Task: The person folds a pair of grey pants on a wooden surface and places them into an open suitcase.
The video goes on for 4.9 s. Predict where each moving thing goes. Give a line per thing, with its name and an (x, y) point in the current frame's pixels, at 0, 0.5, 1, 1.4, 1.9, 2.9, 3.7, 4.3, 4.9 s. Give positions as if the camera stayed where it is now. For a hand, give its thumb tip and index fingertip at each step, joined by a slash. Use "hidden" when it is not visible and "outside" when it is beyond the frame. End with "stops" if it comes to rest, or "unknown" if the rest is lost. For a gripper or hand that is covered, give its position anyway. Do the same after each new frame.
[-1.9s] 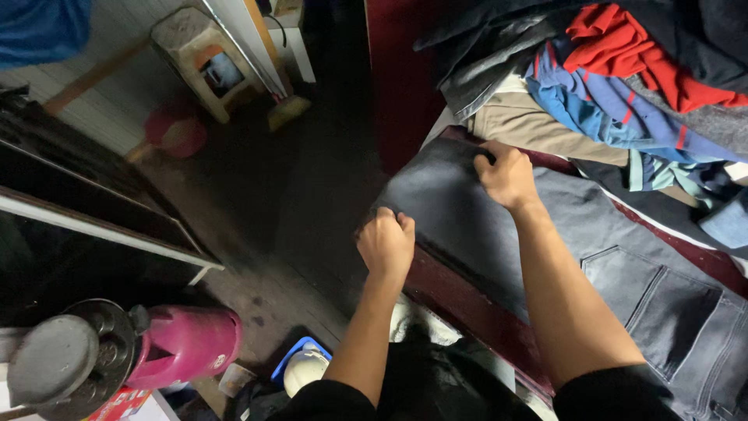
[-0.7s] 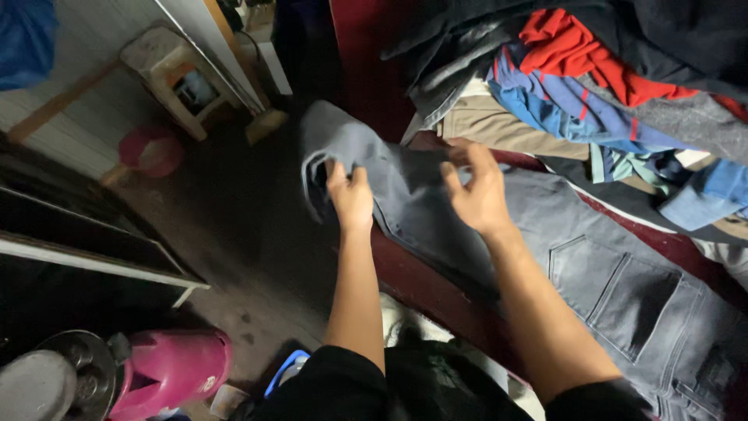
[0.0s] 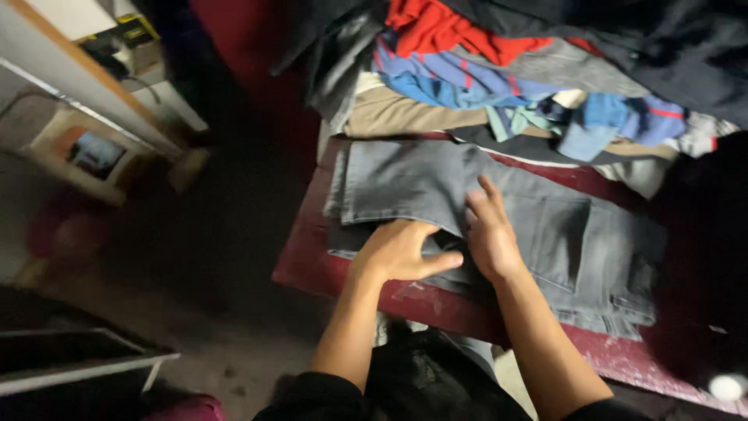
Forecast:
grey pants: (479, 228) (505, 216) (490, 231) (489, 227) (488, 234) (481, 233) (486, 233) (485, 228) (493, 236)
left hand: (449, 264)/(441, 231) (509, 257)/(543, 233) (373, 194)/(360, 182) (354, 180)/(340, 185) (363, 159)/(352, 164) (374, 141)/(360, 137) (375, 139)/(354, 140) (364, 129)/(353, 134) (455, 220)/(457, 186)
right hand: (497, 190)/(482, 177) (604, 230)/(569, 207) (645, 233)/(606, 229) (617, 250)/(618, 242) (600, 263)/(602, 265) (601, 235)/(624, 241) (589, 251)/(621, 241) (597, 253)/(623, 240) (476, 240)/(490, 204)

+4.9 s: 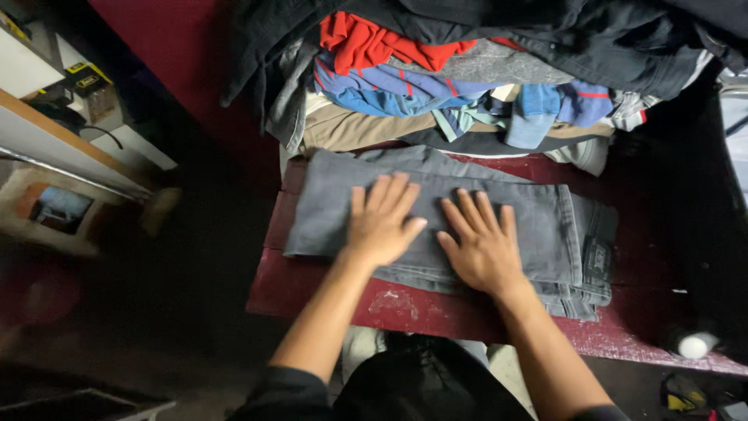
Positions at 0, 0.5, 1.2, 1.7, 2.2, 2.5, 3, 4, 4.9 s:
left hand: (419, 221)/(414, 187) (322, 199)/(307, 177) (400, 198)/(393, 168) (400, 181)/(391, 166) (393, 181)/(385, 167) (397, 179)/(389, 167) (399, 177)/(390, 162) (408, 167)/(396, 158) (415, 180)/(413, 165)
right hand: (441, 236)/(448, 199) (512, 222)/(520, 192) (410, 239)/(416, 204) (419, 241)/(421, 205) (504, 222)/(521, 190) (504, 225)/(523, 191) (505, 223)/(527, 187) (511, 212)/(532, 177) (476, 219)/(489, 189)

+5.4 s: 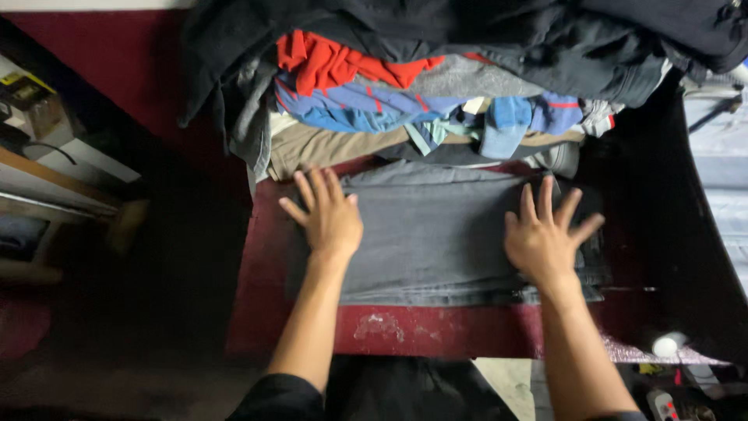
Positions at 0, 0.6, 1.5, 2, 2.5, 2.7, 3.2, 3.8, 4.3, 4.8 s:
left hand: (356, 201)/(331, 171) (395, 201)/(380, 172) (423, 234)/(429, 203) (412, 216)/(403, 182) (408, 197)/(396, 168) (397, 201)/(385, 170) (422, 206)/(420, 174) (378, 198)/(370, 168) (404, 218)/(397, 180) (426, 209)/(429, 180)
right hand: (508, 217)/(529, 185) (436, 227)/(457, 188) (434, 240)/(439, 203) (441, 230)/(444, 190) (452, 227)/(471, 188) (440, 239)/(449, 201) (460, 221)/(466, 186) (492, 211)/(499, 178) (461, 223)/(473, 187) (448, 222)/(455, 188)

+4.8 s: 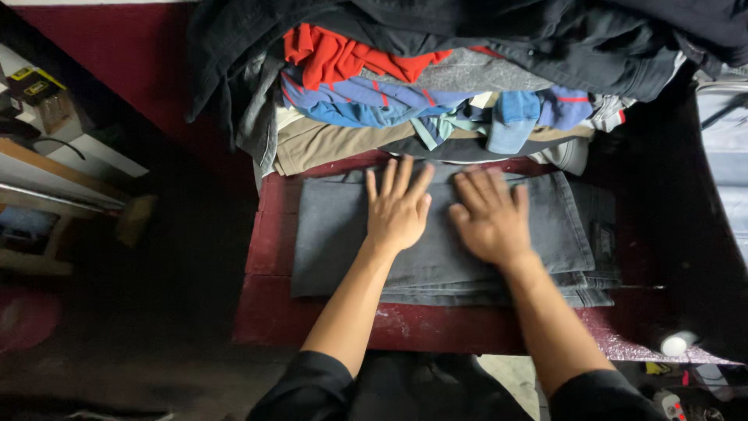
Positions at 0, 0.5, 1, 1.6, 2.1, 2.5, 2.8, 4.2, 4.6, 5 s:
left hand: (429, 200)/(433, 171) (391, 171)/(374, 171) (373, 158)/(363, 156) (384, 172)/(373, 150) (383, 174)/(373, 155) (381, 175)/(371, 154) (449, 214)/(443, 178) (363, 225)/(349, 193) (455, 248)/(462, 212) (420, 210)/(419, 180)
right hand: (452, 214)/(459, 179) (482, 191)/(506, 175) (453, 182)/(467, 167) (498, 199)/(518, 164) (489, 203)/(498, 171) (434, 221)/(438, 187) (472, 195)/(489, 166) (485, 203)/(500, 173) stops

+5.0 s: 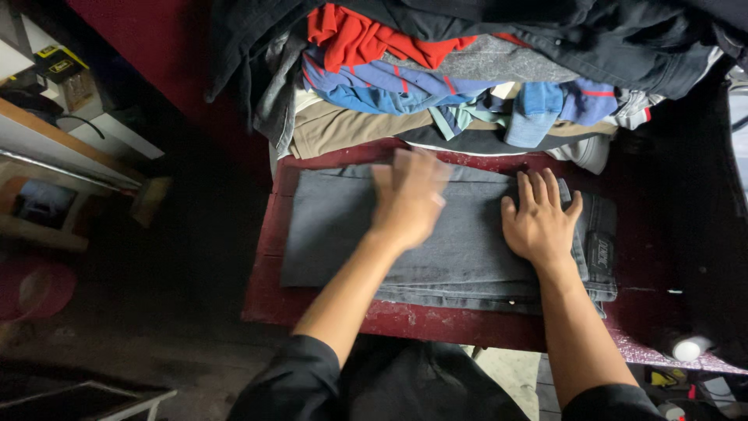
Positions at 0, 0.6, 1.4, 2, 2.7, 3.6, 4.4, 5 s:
left hand: (440, 203)/(440, 173) (413, 177)/(407, 150) (404, 173)/(398, 144) (401, 174)/(394, 149) (400, 176)/(393, 152) (399, 173)/(393, 149) (388, 222)/(385, 191) (404, 184)/(389, 149)
right hand: (508, 200)/(525, 171) (425, 238)/(429, 198) (487, 212)/(495, 179) (508, 189)/(520, 159) (486, 191)/(516, 157) (509, 224)/(513, 189) (487, 221)/(493, 187) (490, 220)/(497, 186)

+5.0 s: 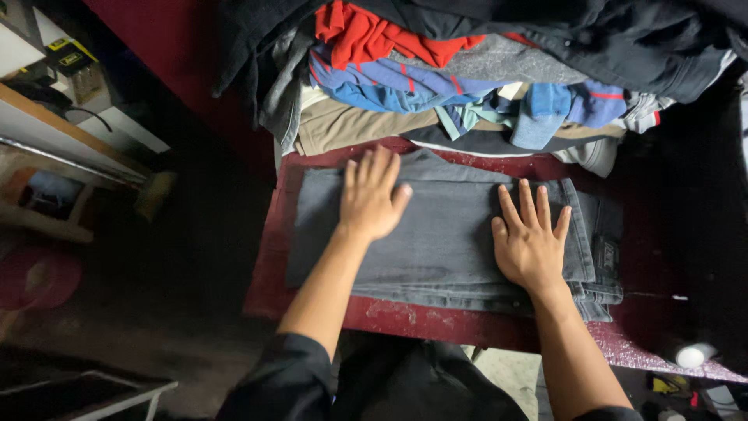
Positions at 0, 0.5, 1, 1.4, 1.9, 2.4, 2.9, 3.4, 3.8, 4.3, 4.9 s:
left hand: (409, 186)/(396, 151) (403, 197)/(394, 163) (364, 187)/(349, 172) (355, 181)/(353, 165) (344, 170)/(345, 165) (410, 194)/(400, 158) (434, 194)/(439, 162) (384, 182)/(368, 149) (392, 233)/(383, 194) (411, 241)/(405, 205) (398, 229)/(394, 196)
right hand: (496, 224)/(503, 189) (500, 223)/(508, 188) (497, 224)/(504, 189) (498, 223)/(507, 190) (497, 225)/(506, 189) (497, 224)/(506, 190) (496, 226)/(505, 192) (499, 223)/(508, 188) (465, 247)/(472, 211) (473, 240)/(475, 205) (484, 233)/(488, 199)

